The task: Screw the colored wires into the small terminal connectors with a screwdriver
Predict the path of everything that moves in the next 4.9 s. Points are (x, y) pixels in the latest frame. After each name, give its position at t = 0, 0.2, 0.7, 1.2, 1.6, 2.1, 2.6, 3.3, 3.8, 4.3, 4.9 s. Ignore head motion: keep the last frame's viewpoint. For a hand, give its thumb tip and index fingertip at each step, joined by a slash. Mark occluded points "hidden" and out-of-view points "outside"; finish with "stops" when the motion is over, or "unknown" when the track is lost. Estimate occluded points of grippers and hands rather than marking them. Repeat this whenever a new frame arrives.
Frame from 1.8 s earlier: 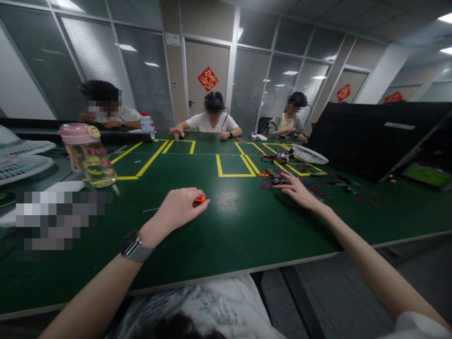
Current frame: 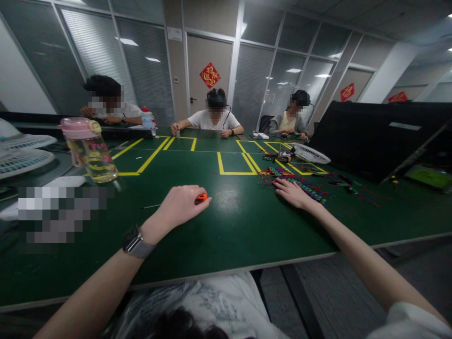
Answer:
right hand: (276, 189)/(272, 182) (275, 189)/(272, 182) (275, 189)/(272, 183) (273, 188)/(272, 187) (276, 186)/(275, 177) (279, 182)/(276, 175) (279, 186)/(276, 182) (302, 174)/(299, 168) unknown

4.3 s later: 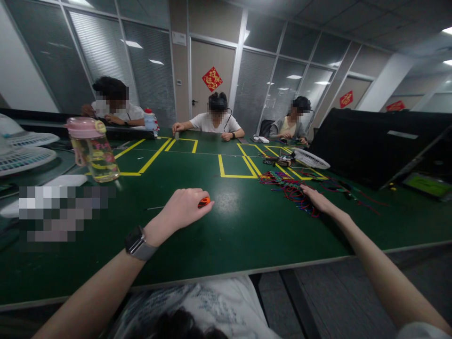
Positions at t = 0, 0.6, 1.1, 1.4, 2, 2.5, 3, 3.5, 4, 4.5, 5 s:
right hand: (305, 190)/(297, 186) (293, 192)/(289, 184) (292, 193)/(285, 184) (291, 191)/(285, 184) (287, 187)/(281, 181) (304, 178)/(298, 170) (285, 169)/(278, 168) (267, 172)/(268, 170) (262, 172)/(262, 170) (258, 171)/(251, 171) (250, 170)/(250, 170)

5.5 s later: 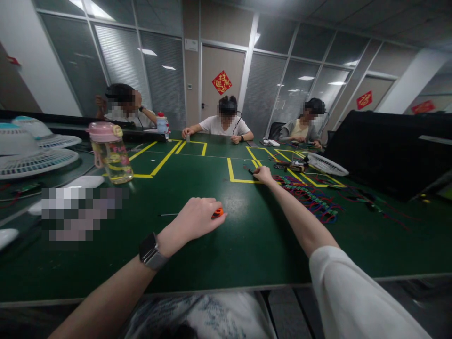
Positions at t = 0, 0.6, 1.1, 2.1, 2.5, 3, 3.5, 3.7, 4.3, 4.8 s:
orange-handled screwdriver: (216, 212) (214, 204) (223, 162) (219, 187) (220, 188) (230, 192) (231, 191) (232, 192) (233, 192) (234, 189)
small terminal connector with colored wires: (255, 175) (238, 187) (222, 214) (222, 218) (222, 219) (225, 218) stops
left hand: (225, 214)/(217, 216) (229, 205)/(225, 207) (226, 156)/(229, 160) (224, 172)/(220, 170) (226, 175)/(222, 172) (234, 181)/(241, 175) (238, 184)/(242, 179) (239, 184)/(246, 180) stops
right hand: (254, 176)/(254, 175) (241, 190)/(239, 189) (228, 217)/(228, 215) (223, 222)/(221, 221) (223, 222)/(221, 220) (222, 222)/(222, 220) (222, 223)/(218, 219) stops

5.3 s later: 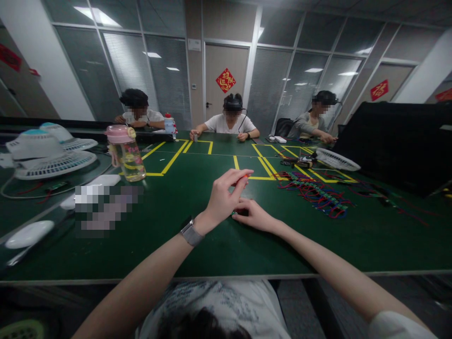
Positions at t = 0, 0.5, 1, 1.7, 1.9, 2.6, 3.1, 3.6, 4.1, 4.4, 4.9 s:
orange-handled screwdriver: (243, 184) (241, 182) (239, 186) (238, 183) (239, 183) (231, 185) stops
left hand: (247, 179)/(254, 173) (243, 181)/(252, 174) (243, 181)/(249, 176) (239, 180)/(250, 171) (239, 179)/(250, 172) (240, 176)/(241, 172) (239, 176)/(242, 171) (238, 175)/(240, 172) (242, 177)/(243, 172) (235, 172)/(242, 166) (238, 173)/(242, 167)

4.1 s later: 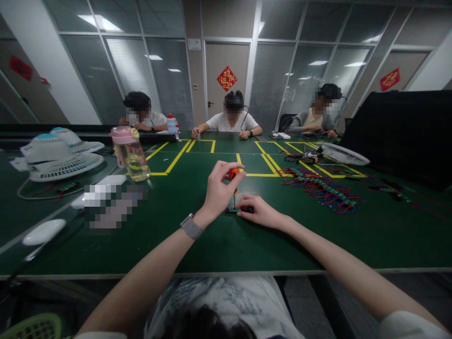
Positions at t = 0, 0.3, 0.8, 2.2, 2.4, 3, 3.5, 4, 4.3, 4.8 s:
left hand: (244, 173)/(244, 168) (236, 168)/(243, 162) (240, 169)/(244, 163) (238, 169)/(241, 164) (233, 167)/(241, 163) (233, 168)/(239, 158) (235, 169)/(239, 161) (237, 170)/(240, 159) (232, 167)/(241, 161) (231, 168)/(240, 160)

